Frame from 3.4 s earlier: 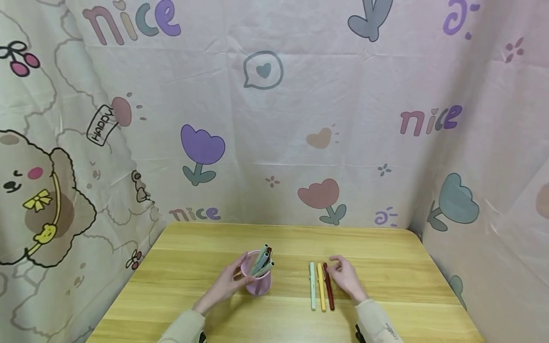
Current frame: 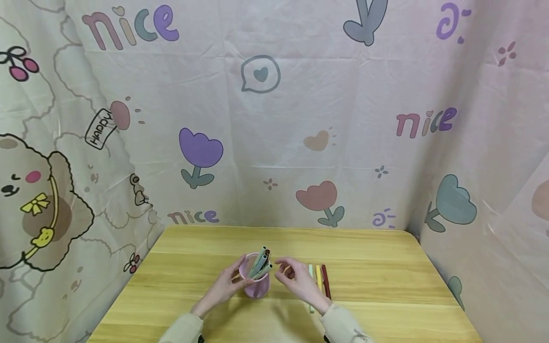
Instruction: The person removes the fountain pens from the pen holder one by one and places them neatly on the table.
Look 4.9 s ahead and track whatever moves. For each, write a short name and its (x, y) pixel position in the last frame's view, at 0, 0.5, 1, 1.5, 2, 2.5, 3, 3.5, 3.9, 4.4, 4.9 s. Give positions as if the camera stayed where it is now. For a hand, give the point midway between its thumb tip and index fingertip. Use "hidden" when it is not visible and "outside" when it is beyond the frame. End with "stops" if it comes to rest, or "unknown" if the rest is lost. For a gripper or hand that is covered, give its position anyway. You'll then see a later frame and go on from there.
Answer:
mint green fountain pen: (261, 273) (261, 273) (262, 273) (271, 267) (283, 260) (298, 256) (307, 254) (323, 256) (325, 262) (328, 262) (332, 268)
right hand: (270, 272) (262, 272) (261, 270) (274, 265) (290, 258) (304, 256) (312, 251) (326, 245) (328, 250) (328, 255) (328, 255)

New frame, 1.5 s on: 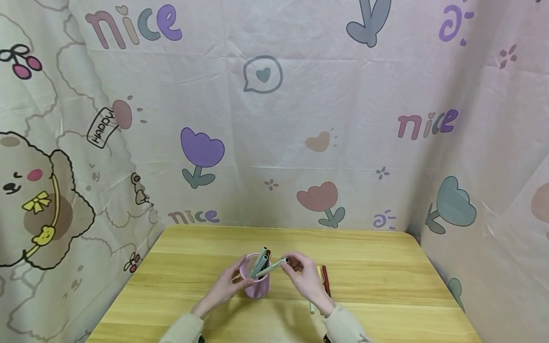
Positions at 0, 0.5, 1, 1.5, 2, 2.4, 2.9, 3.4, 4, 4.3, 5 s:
mint green fountain pen: (272, 268) (285, 260) (299, 257) (308, 254) (324, 257) (326, 262) (329, 262) (333, 269) (334, 276) (334, 277) (338, 283)
right hand: (275, 265) (291, 259) (306, 256) (313, 251) (327, 245) (329, 251) (329, 256) (329, 256) (328, 261) (330, 261) (331, 268)

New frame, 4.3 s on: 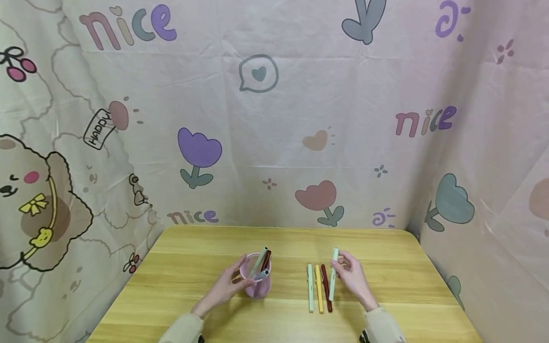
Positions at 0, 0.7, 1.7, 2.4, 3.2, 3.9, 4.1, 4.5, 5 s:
mint green fountain pen: (333, 275) (336, 282) (335, 288) (334, 290) (333, 289) (332, 289) (332, 289) (337, 306) (337, 306)
right hand: (328, 260) (330, 267) (327, 275) (327, 277) (327, 276) (327, 275) (327, 273) (315, 270) (302, 270)

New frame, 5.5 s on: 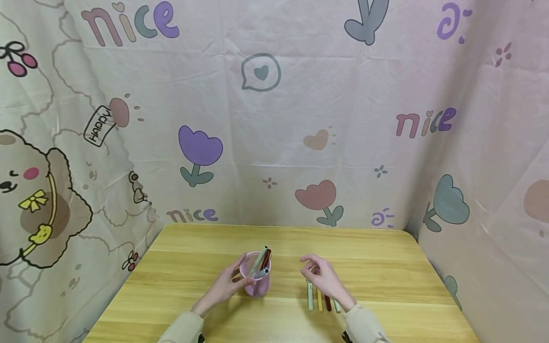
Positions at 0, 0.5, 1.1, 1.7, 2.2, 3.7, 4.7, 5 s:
right hand: (295, 269) (293, 270) (291, 273) (289, 275) (287, 277) (262, 277) (257, 275) (262, 269)

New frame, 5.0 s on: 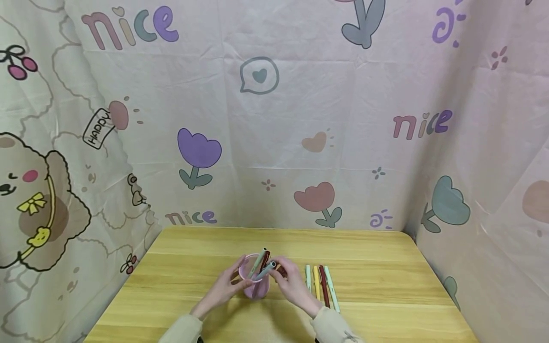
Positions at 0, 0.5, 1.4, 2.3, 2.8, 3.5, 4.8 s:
light blue fountain pen: (264, 272) (276, 266) (289, 268) (292, 266) (294, 265) (300, 260) (311, 267)
right hand: (261, 271) (276, 264) (289, 264) (292, 256) (291, 260) (294, 256) (305, 249)

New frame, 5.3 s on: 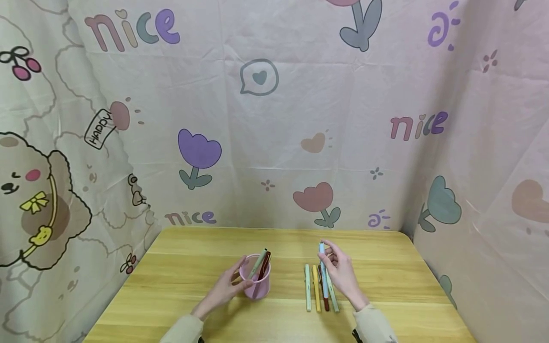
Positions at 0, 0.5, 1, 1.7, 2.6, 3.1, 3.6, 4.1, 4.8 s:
light blue fountain pen: (323, 271) (331, 275) (336, 282) (337, 288) stops
right hand: (315, 250) (323, 257) (329, 265) (330, 274) (330, 273) (329, 267) (307, 261) (287, 262) (276, 265)

